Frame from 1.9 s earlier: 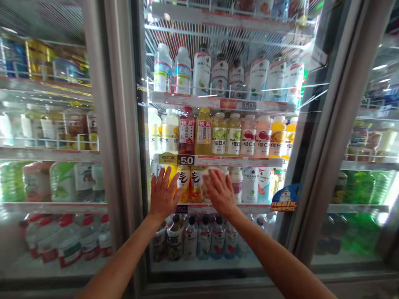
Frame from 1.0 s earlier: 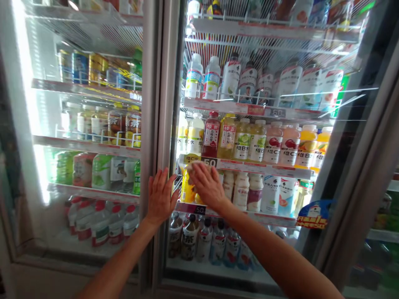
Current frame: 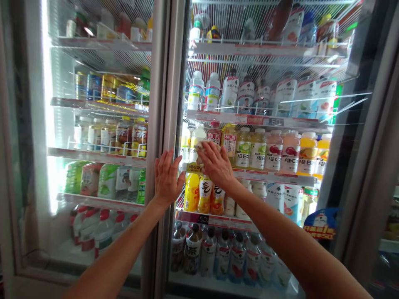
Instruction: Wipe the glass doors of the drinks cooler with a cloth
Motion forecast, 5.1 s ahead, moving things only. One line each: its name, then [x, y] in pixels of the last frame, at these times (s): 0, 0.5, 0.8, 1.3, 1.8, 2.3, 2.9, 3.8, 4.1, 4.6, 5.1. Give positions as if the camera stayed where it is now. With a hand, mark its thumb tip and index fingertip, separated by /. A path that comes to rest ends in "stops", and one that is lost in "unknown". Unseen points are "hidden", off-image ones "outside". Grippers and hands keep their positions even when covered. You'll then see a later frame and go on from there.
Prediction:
small beige cleaning cloth: [204, 149] [231, 153] [260, 131] [303, 141] [306, 145] [335, 142] [318, 127] [253, 124] [219, 114] [224, 121] [240, 125]
left hand: [183, 172]/[182, 156] [206, 159]/[205, 144] [219, 152]/[217, 135] [222, 152]/[219, 134] [222, 152]/[221, 134] [221, 151]/[219, 134] [223, 151]/[223, 133] [258, 138]/[259, 124] [228, 127]/[226, 113] [230, 132]/[229, 118] [243, 137]/[243, 124]
right hand: [205, 167]/[198, 152] [231, 165]/[225, 151] [250, 151]/[249, 134] [289, 154]/[295, 138] [301, 154]/[308, 139] [329, 144]/[340, 131] [298, 135]/[306, 120] [279, 145]/[288, 127] stops

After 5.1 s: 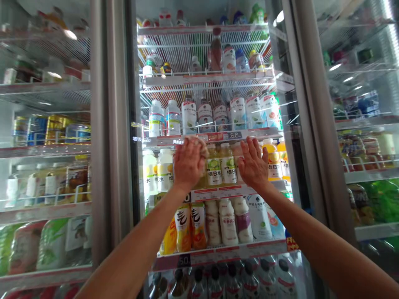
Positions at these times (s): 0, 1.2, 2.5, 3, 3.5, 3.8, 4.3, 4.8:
small beige cleaning cloth: [196, 147] [144, 151] [203, 144] [197, 150] [214, 161] [222, 177] [250, 156] [281, 183]
left hand: [201, 158]/[199, 145] [159, 156]/[150, 144] [207, 154]/[206, 141] [200, 161]/[200, 147] [215, 174]/[219, 160] [223, 189]/[229, 176] [252, 172]/[255, 159] [284, 196]/[292, 186]
right hand: [239, 159]/[242, 141] [239, 160]/[241, 142] [241, 159]/[241, 143] [242, 159]/[241, 144] [243, 164]/[242, 148] [244, 167]/[242, 150] [283, 177]/[285, 159] [307, 190]/[306, 171]

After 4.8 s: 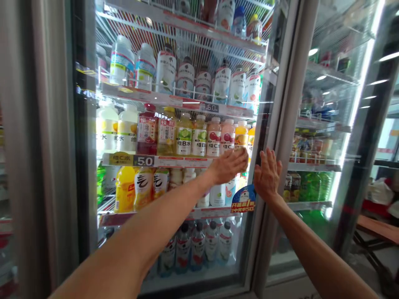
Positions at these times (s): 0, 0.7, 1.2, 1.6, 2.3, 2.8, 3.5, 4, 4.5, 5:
small beige cleaning cloth: [239, 158] [196, 182] [159, 161] [154, 192] [107, 164] [115, 167] [185, 225] [207, 220] [222, 229] [203, 229]
left hand: [239, 169]/[247, 162] [188, 188]/[200, 182] [157, 179]/[165, 167] [142, 204]/[154, 199] [117, 187]/[124, 176] [126, 192]/[132, 179] [175, 228]/[189, 224] [199, 228]/[212, 224] [219, 234]/[230, 229] [198, 232]/[209, 230]
right hand: [257, 166]/[262, 150] [218, 179]/[218, 162] [191, 178]/[189, 162] unknown

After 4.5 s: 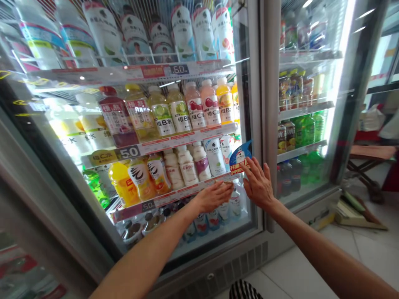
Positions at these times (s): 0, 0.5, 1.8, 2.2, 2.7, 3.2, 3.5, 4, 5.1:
small beige cleaning cloth: [226, 190] [208, 196] [66, 168] [55, 146] [63, 124] [95, 120] [138, 137] [139, 137] [215, 138]
left hand: [225, 195]/[234, 188] [204, 199]/[214, 195] [92, 183]/[88, 169] [92, 166]/[88, 151] [96, 147]/[90, 130] [123, 145]/[120, 128] [140, 155]/[144, 141] [138, 156]/[144, 142] [125, 165]/[108, 145]
right hand: [246, 178]/[242, 163] [238, 181]/[234, 166] [181, 177]/[168, 167] [181, 177]/[168, 167] unknown

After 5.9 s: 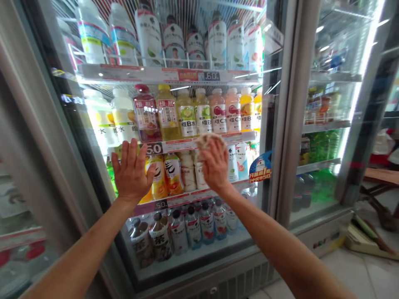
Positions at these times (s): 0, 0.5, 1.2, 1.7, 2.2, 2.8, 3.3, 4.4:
small beige cleaning cloth: [210, 146] [215, 156] [219, 181] [205, 194] [199, 200] [192, 203] [174, 220] [132, 174]
left hand: [155, 166]/[146, 146] [156, 171]/[147, 152] [154, 189]/[148, 173] [156, 198]/[150, 185] [155, 197]/[149, 184] [146, 208]/[139, 192] [140, 234]/[134, 218] [112, 237]/[101, 218]
right hand: [209, 161]/[204, 148] [212, 169]/[208, 156] [220, 195]/[214, 184] [209, 207]/[201, 196] [202, 211]/[194, 200] [196, 212]/[186, 204] [178, 229]/[165, 224] [137, 200]/[121, 190]

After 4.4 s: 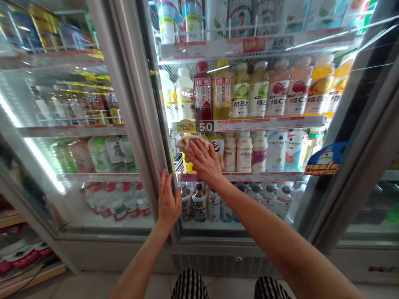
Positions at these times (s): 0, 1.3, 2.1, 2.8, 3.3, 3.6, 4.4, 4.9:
small beige cleaning cloth: [192, 145] [294, 162] [266, 151] [270, 143] [246, 146] [294, 129] [311, 123] [305, 121]
left hand: [178, 189]/[173, 174] [206, 169]/[204, 154] unknown
right hand: [194, 167]/[184, 157] [282, 176]/[285, 165] [261, 166]/[259, 152] [271, 158]/[269, 143] [251, 160]/[245, 147] [279, 145]/[289, 127] [295, 138]/[301, 120] [291, 137]/[294, 120]

